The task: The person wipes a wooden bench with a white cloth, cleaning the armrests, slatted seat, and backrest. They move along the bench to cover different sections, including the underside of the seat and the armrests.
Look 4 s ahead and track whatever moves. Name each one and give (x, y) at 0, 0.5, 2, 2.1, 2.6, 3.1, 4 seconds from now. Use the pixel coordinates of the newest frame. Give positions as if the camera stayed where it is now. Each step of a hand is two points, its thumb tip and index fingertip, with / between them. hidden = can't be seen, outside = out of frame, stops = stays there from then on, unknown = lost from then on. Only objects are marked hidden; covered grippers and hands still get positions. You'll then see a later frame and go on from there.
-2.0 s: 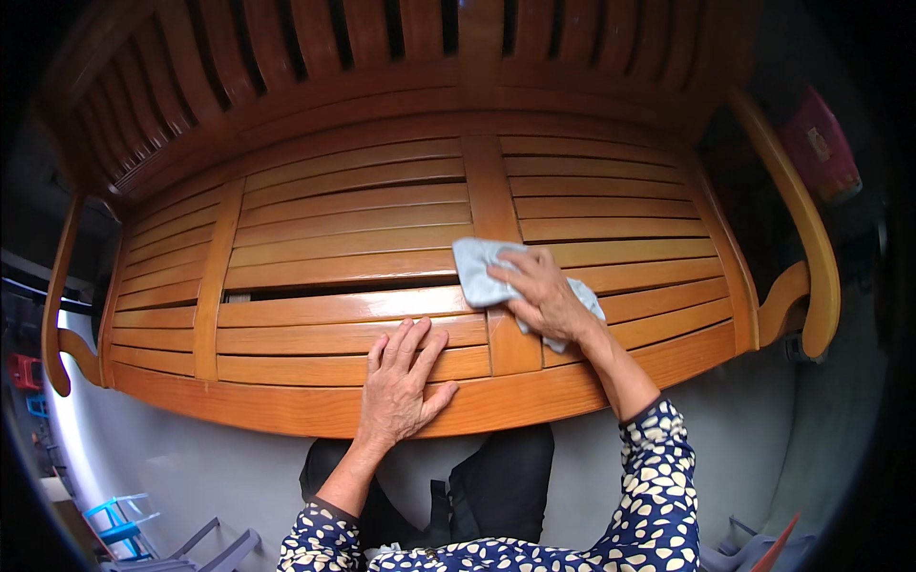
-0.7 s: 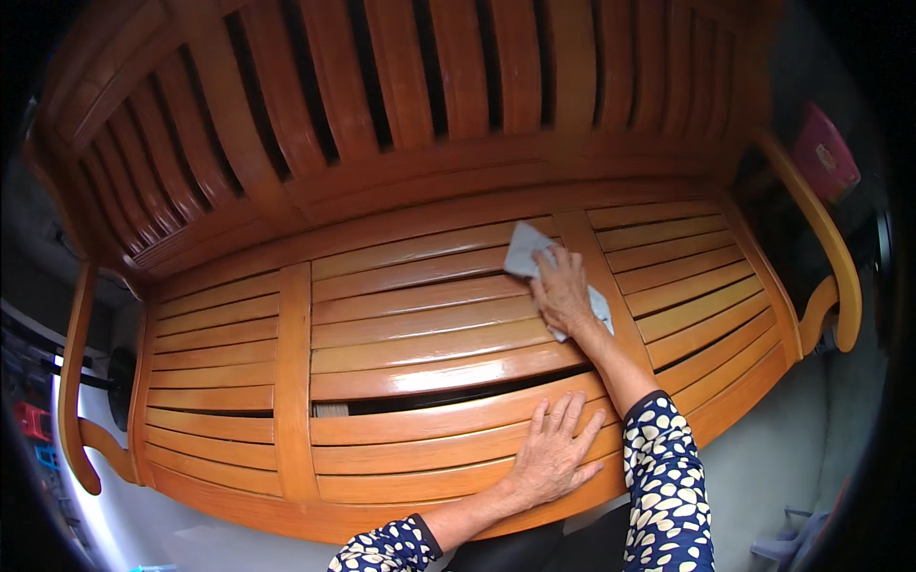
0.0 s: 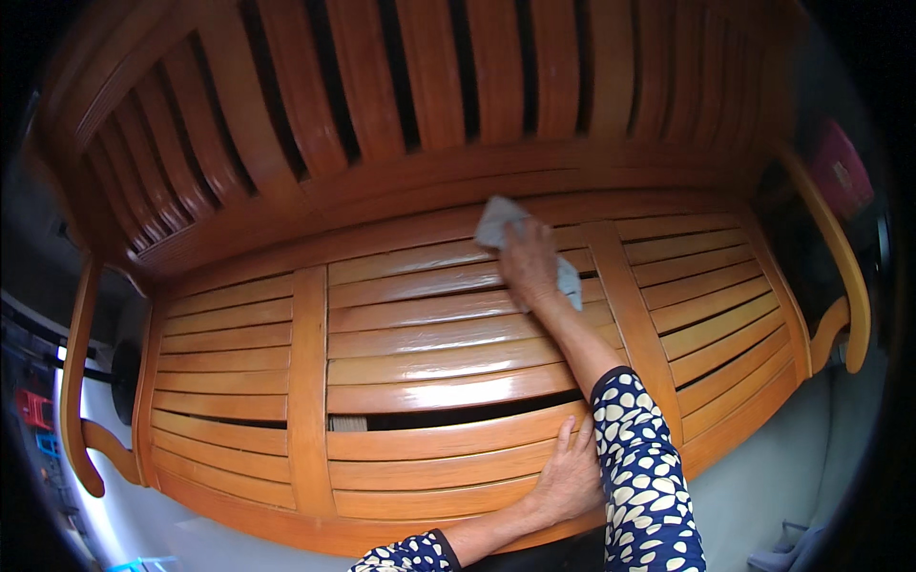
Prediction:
white cleaning cloth: (515, 239) (454, 237) (334, 369) (350, 363) (579, 318) (661, 340) (734, 387)
left hand: (607, 477)/(607, 436) (616, 486)/(620, 437) (629, 478)/(631, 424) (628, 475)/(631, 424) (618, 475)/(625, 423) (614, 479)/(616, 424) (629, 449)/(638, 405)
right hand: (508, 251)/(509, 228) (440, 245)/(443, 222) (339, 389)/(331, 369) (353, 383)/(345, 364) (576, 342)/(577, 314) (657, 358)/(660, 331) (723, 408)/(736, 386)

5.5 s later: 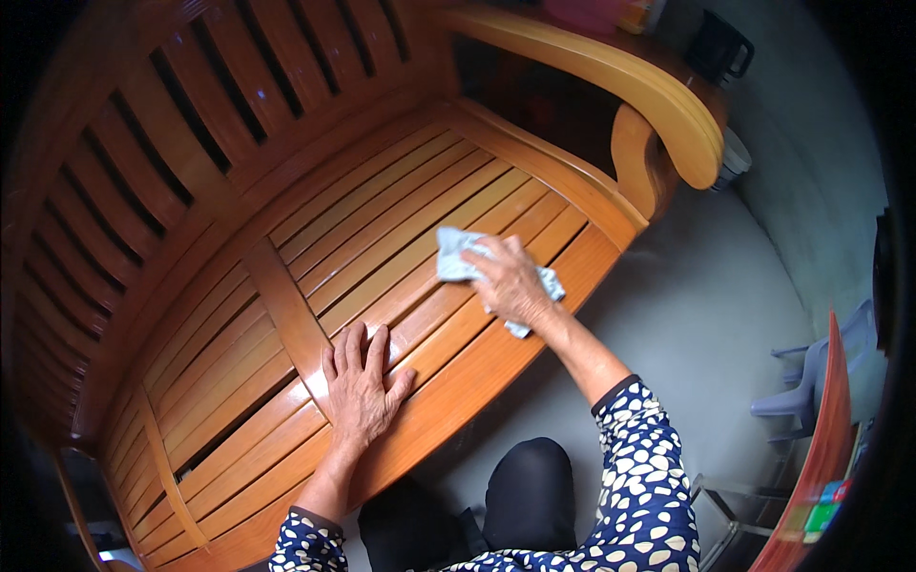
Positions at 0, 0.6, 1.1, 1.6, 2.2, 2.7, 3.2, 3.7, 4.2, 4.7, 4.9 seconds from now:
white cleaning cloth: (477, 263) (519, 181) (460, 232) (480, 171) (409, 262) (416, 199) (376, 300) (352, 231) (316, 279) (397, 345) (460, 345)
right hand: (478, 279)/(467, 255) (505, 186)/(505, 173) (461, 248)/(445, 229) (467, 178)/(470, 168) (415, 278)/(396, 260) (408, 212)/(404, 194) (392, 321)/(365, 305) (352, 241)/(340, 222) (324, 295)/(302, 283) (393, 377)/(363, 361) (477, 372)/(452, 346)

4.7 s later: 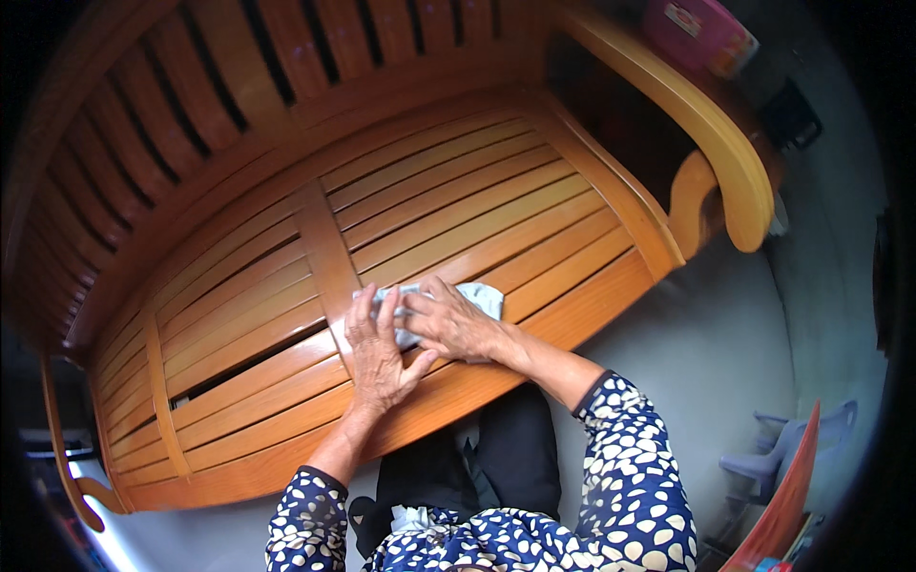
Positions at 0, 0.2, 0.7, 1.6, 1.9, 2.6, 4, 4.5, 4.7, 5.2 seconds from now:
white cleaning cloth: (429, 310) (490, 322) (589, 257) (594, 318) (619, 294) (494, 369) (469, 311) (423, 356) (393, 370) (341, 310)
right hand: (419, 339)/(393, 322) (499, 349)/(482, 324) (583, 273)/(585, 245) (589, 310)/(617, 312) (645, 277)/(638, 274) (525, 353)/(505, 348) (472, 330)/(469, 300) (441, 383)/(417, 366) (403, 403)/(386, 382) (332, 323)/(324, 305)

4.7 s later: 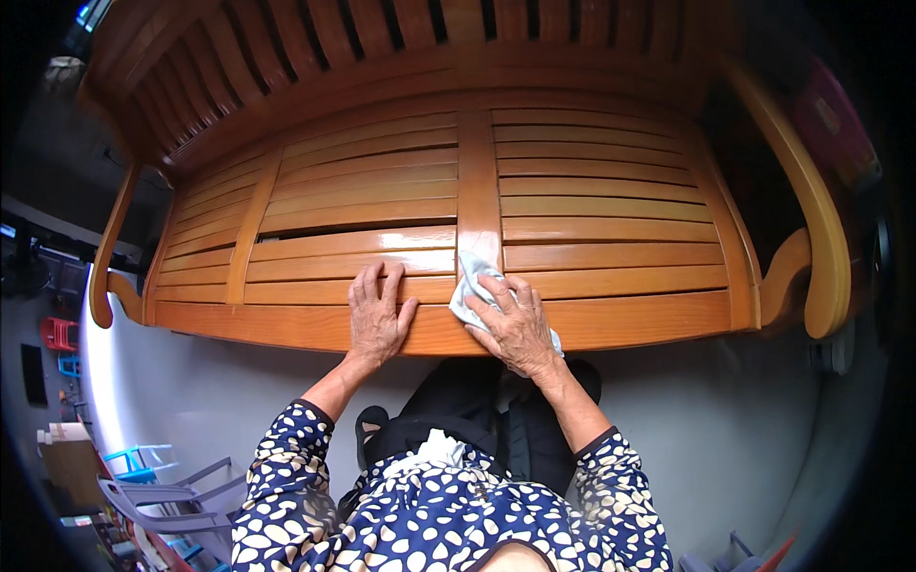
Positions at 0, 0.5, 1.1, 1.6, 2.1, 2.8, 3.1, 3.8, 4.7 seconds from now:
white cleaning cloth: (484, 293) (459, 220) (410, 253) (457, 277) (348, 292) (264, 326) (290, 332) (264, 358) (257, 324)
left hand: (412, 301)/(399, 267) (421, 306)/(405, 270) (424, 296)/(386, 256) (428, 304)/(386, 261) (377, 343)/(349, 312) (307, 366)/(295, 342) (328, 374)/(317, 345) (286, 354)/(273, 344) (246, 324)/(240, 331)
right hand: (475, 330)/(472, 301) (445, 228)/(445, 209) (402, 277)/(395, 257) (461, 312)/(445, 284) (355, 327)/(342, 306) (273, 345)/(263, 342) (308, 355)/(291, 350) (271, 377)/(252, 343) (308, 343)/(291, 314)

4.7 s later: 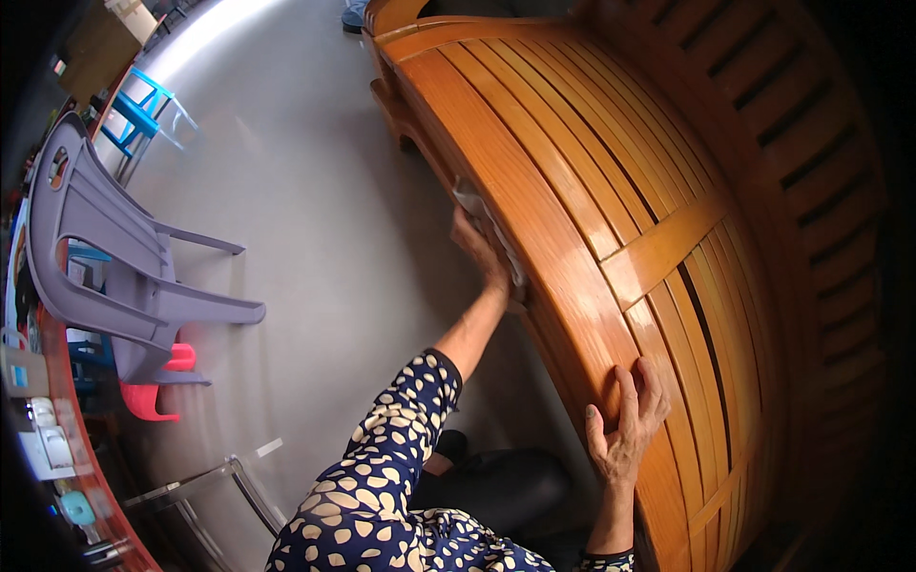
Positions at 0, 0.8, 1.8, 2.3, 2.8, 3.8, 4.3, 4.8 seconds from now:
white cleaning cloth: (490, 235) (536, 305) (520, 266) (449, 169) (492, 255) (522, 283) (557, 383) (546, 344)
left hand: (482, 217)/(459, 205) (538, 292)/(533, 278) (533, 278)/(515, 252) (452, 187)/(436, 158) (499, 264)/(490, 242) (553, 309)/(519, 276) (574, 400)/(558, 362) (565, 350)/(547, 333)
right hand: (591, 409)/(623, 370) (594, 405)/(619, 371) (602, 409)/(627, 374) (598, 419)/(626, 381) (593, 409)/(622, 368) (643, 439)/(667, 415) (628, 437)/(646, 416) (629, 437)/(643, 419)

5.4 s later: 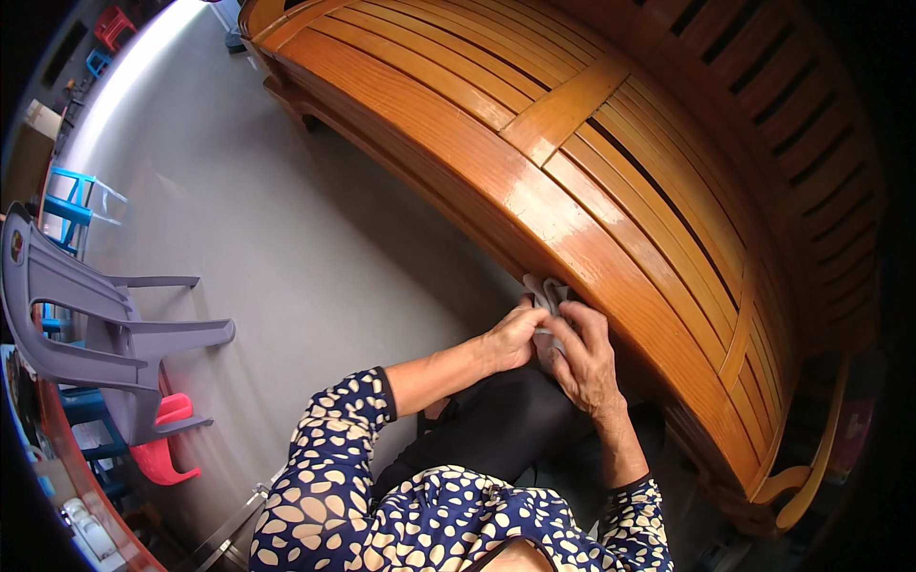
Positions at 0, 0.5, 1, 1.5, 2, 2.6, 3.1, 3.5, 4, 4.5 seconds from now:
white cleaning cloth: (548, 307) (490, 255) (509, 260) (507, 254) (487, 254) (577, 339) (521, 280) (523, 289) (599, 375) (635, 419)
left hand: (555, 316)/(563, 296) (432, 268)/(455, 270) (457, 271)/(465, 275) (471, 257)/(473, 252) (445, 255)/(446, 253) (471, 274)/(476, 269) (477, 276)/(485, 273) (475, 275)/(481, 272) (500, 289)/(502, 284) (540, 341)/(542, 337)
right hand: (550, 352)/(558, 311) (487, 307)/(473, 285) (523, 293)/(518, 266) (505, 283)/(500, 259) (490, 291)/(487, 269) (572, 362)/(574, 351) (527, 319)/(518, 296) (533, 320)/(538, 295) (596, 386)/(603, 376) (633, 420)/(648, 416)

